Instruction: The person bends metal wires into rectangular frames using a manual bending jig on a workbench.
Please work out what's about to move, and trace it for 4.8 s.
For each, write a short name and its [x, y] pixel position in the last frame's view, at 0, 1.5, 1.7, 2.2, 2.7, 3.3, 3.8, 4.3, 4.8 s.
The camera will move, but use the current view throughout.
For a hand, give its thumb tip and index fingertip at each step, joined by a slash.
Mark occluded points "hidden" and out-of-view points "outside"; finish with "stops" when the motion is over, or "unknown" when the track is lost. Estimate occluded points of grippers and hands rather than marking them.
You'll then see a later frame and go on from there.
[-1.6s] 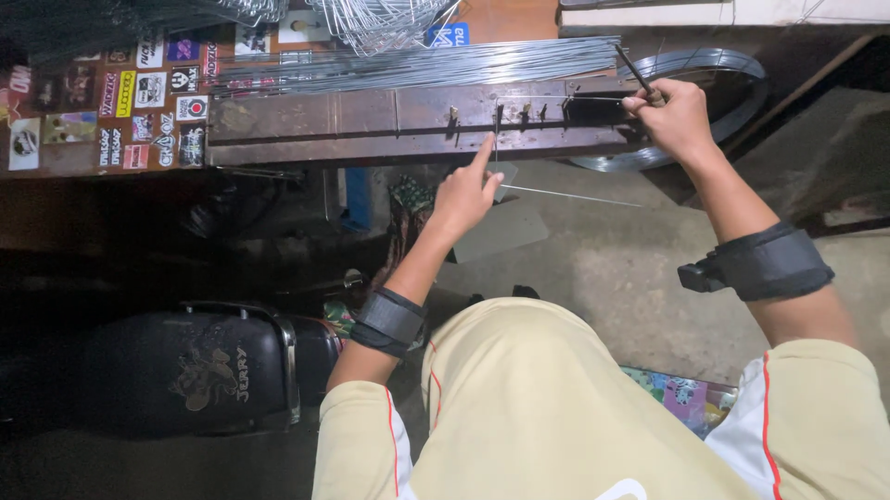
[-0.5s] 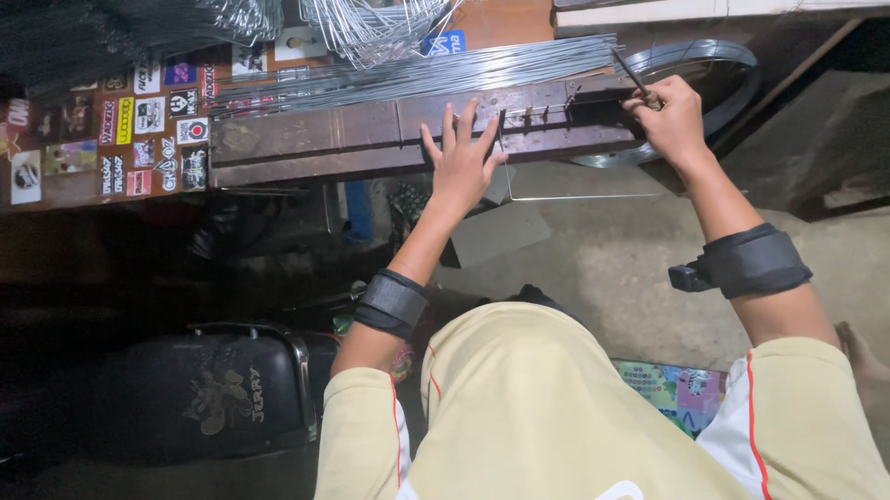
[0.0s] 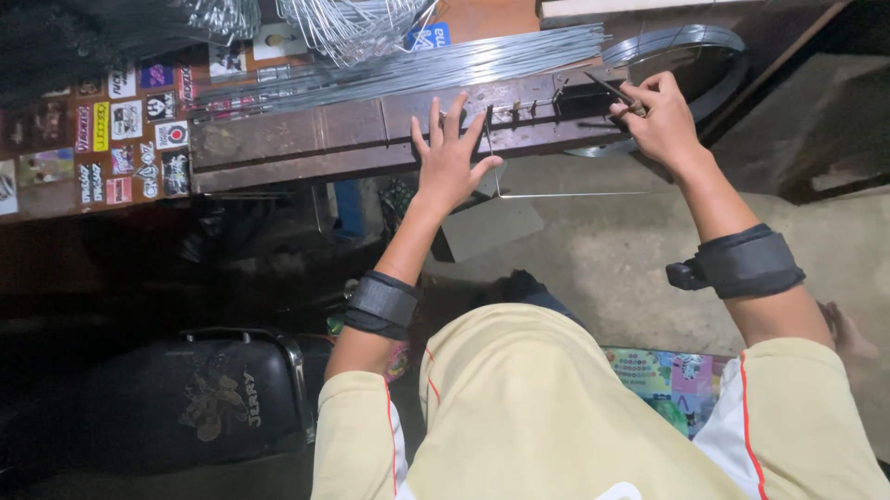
metal bending lever tool: [622, 94] [692, 72] [705, 81] [685, 60] [670, 49] [640, 67] [626, 57] [635, 75] [636, 80]
thin bent metal wire: [499, 194] [512, 193] [514, 191] [517, 192] [514, 195] stops
right hand: [613, 108]/[624, 86] [701, 86]/[698, 66] [715, 85]/[735, 69] [682, 74]/[723, 45] [661, 75]/[697, 31] [650, 73]/[671, 25] [637, 70]/[648, 23] [642, 72]/[664, 27] [647, 72]/[669, 29]

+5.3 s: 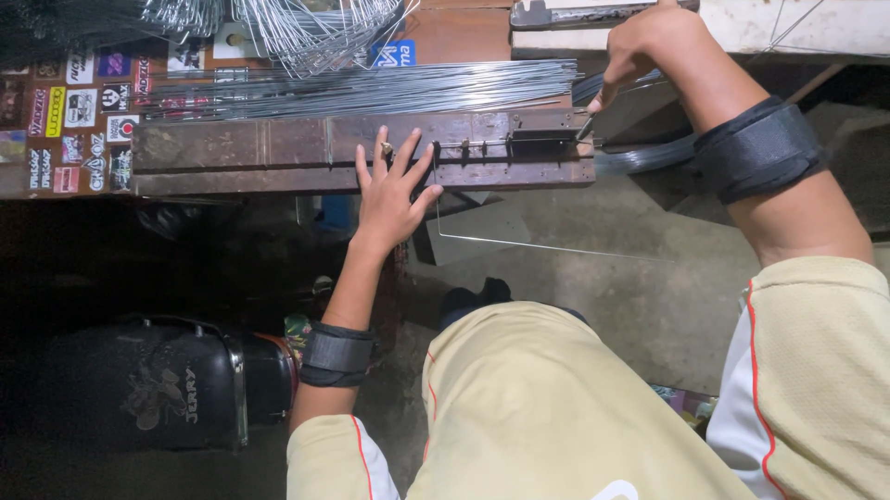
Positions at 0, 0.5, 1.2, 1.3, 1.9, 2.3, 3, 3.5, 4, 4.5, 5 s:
metal bending lever tool: [590, 119] [593, 124] [598, 125] [598, 126] [601, 131] [601, 135] [606, 146] [604, 143] [605, 148] stops
thin bent metal wire: [441, 233] [433, 234] [430, 231] [429, 232] [427, 229] [427, 229] [423, 227] stops
right hand: [598, 113]/[630, 71] [602, 121]/[641, 99] [602, 129]/[640, 114] [602, 128]/[638, 113] [606, 130]/[642, 132] [605, 133]/[643, 142] [608, 147]/[656, 173] [605, 142]/[650, 161] [605, 149]/[648, 186] [604, 148]/[646, 184] [603, 154]/[636, 197]

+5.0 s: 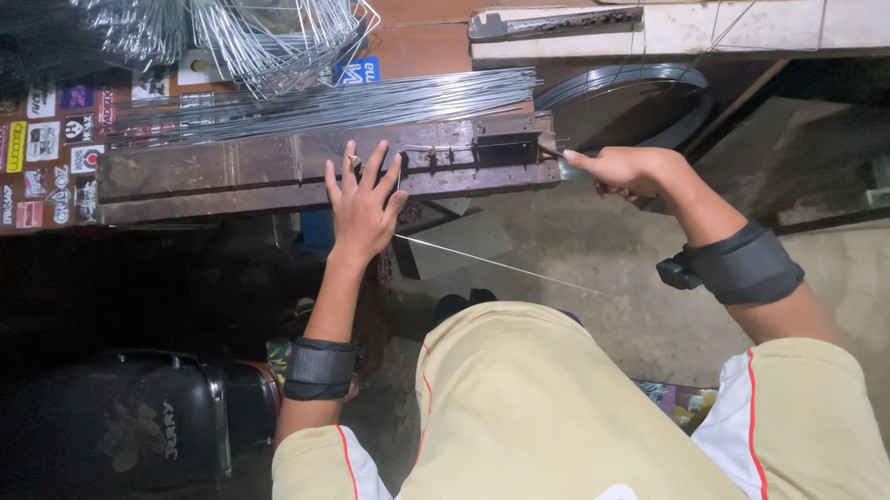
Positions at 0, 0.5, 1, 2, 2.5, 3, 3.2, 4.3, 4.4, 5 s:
metal bending lever tool: [567, 157] [580, 157] [547, 242] [590, 140] [574, 114] [561, 118] [564, 117] [558, 125] stops
thin bent metal wire: [396, 233] [402, 233] [407, 232] [465, 135] [429, 211] [421, 221] [410, 213] [410, 239] stops
left hand: [407, 192]/[399, 158] [404, 194]/[397, 159] [405, 208]/[402, 169] [389, 151]/[390, 148] [389, 172]/[381, 135] [391, 212]/[380, 164] [379, 201]/[369, 160] [395, 222]/[397, 159] stops
right hand: [567, 157]/[603, 197] [573, 167]/[614, 177] [565, 262]/[565, 253] [618, 124]/[623, 135] [599, 105]/[599, 113] [577, 123]/[579, 125] [582, 127]/[577, 126] [573, 131]/[571, 130] stops

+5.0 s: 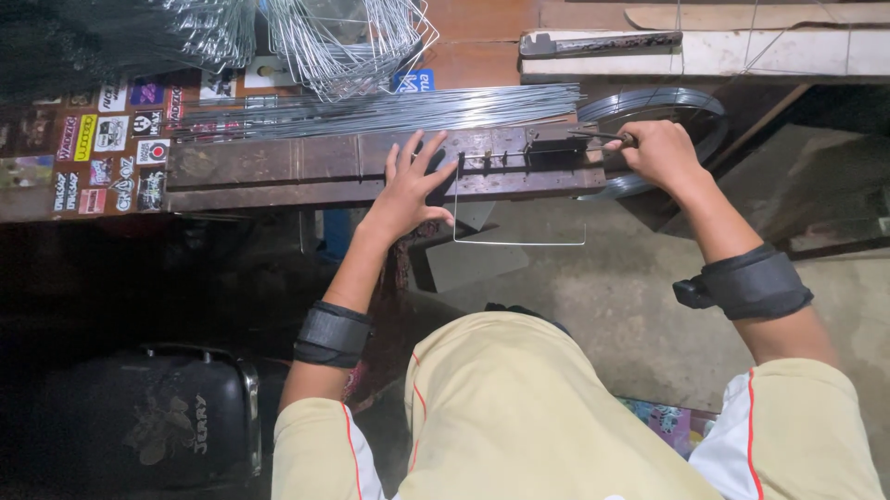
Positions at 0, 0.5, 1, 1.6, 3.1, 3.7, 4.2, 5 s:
metal bending lever tool: [609, 136] [608, 138] [614, 134] [635, 137] [602, 123] [605, 133] [607, 136] [613, 141]
right hand: [615, 146]/[619, 141] [620, 146]/[620, 143] [616, 145]/[623, 138] [633, 144]/[673, 132] [608, 131]/[617, 97] [613, 131]/[636, 102] [614, 138]/[636, 117] [618, 143]/[641, 131]

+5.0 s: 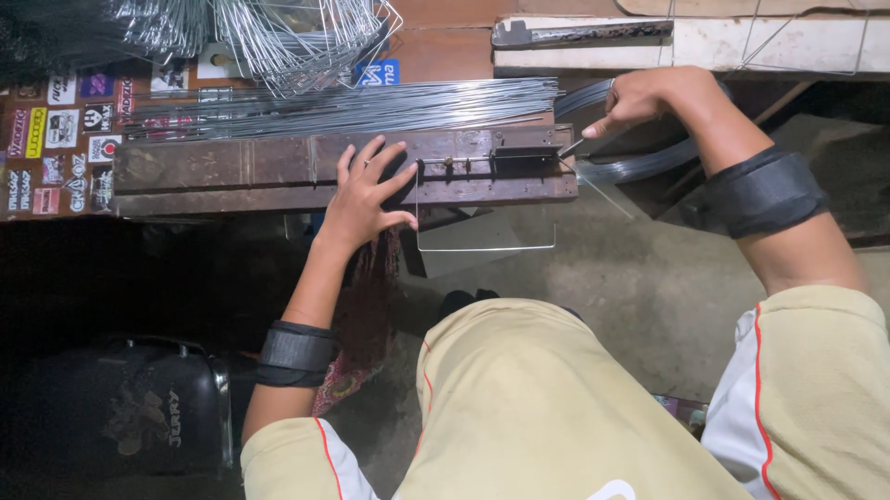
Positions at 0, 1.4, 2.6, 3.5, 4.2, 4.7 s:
metal bending lever tool: [585, 137] [590, 139] [592, 147] [587, 164] [582, 165] [589, 149]
right hand: [590, 142]/[617, 127] [588, 143]/[620, 128] [590, 148]/[623, 151] [586, 161]/[631, 191] [583, 163]/[622, 202] [589, 150]/[622, 167]

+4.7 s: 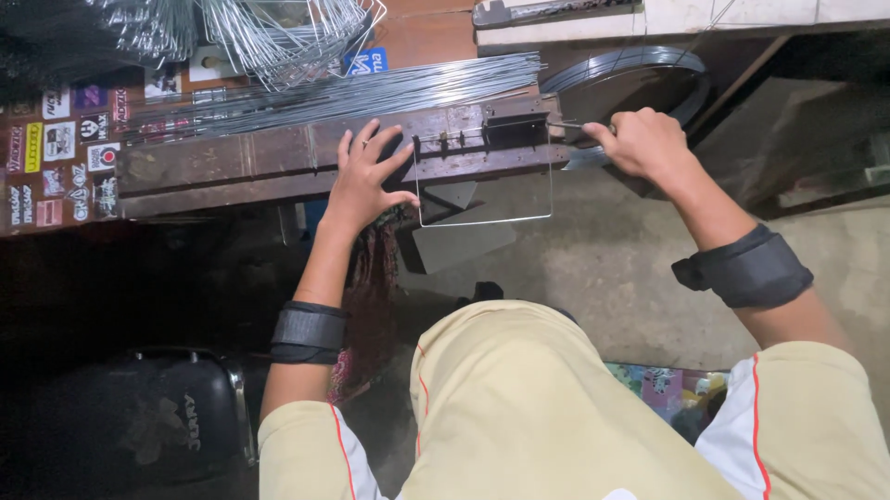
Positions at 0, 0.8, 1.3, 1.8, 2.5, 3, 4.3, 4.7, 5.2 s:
metal bending lever tool: [587, 126] [553, 149] [523, 147] [524, 124] [553, 117] [553, 117] [579, 105] [552, 140] [522, 131]
thin bent metal wire: [426, 225] [416, 226] [431, 200] [441, 233] [449, 248] [450, 244] [473, 257] [468, 257] [476, 259]
left hand: [416, 206]/[412, 147] [407, 207]/[396, 143] [428, 176]/[426, 147] [443, 158]/[445, 128] [453, 154]/[451, 128] [454, 155]/[454, 133] [457, 165]/[448, 142] stops
right hand: [588, 126]/[620, 142] [542, 166]/[551, 166] [534, 153]/[516, 138] [527, 135]/[534, 123] [542, 135]/[548, 124] [545, 133]/[549, 128] [557, 121]/[563, 123] [539, 150]/[537, 137] [520, 144]/[535, 138]

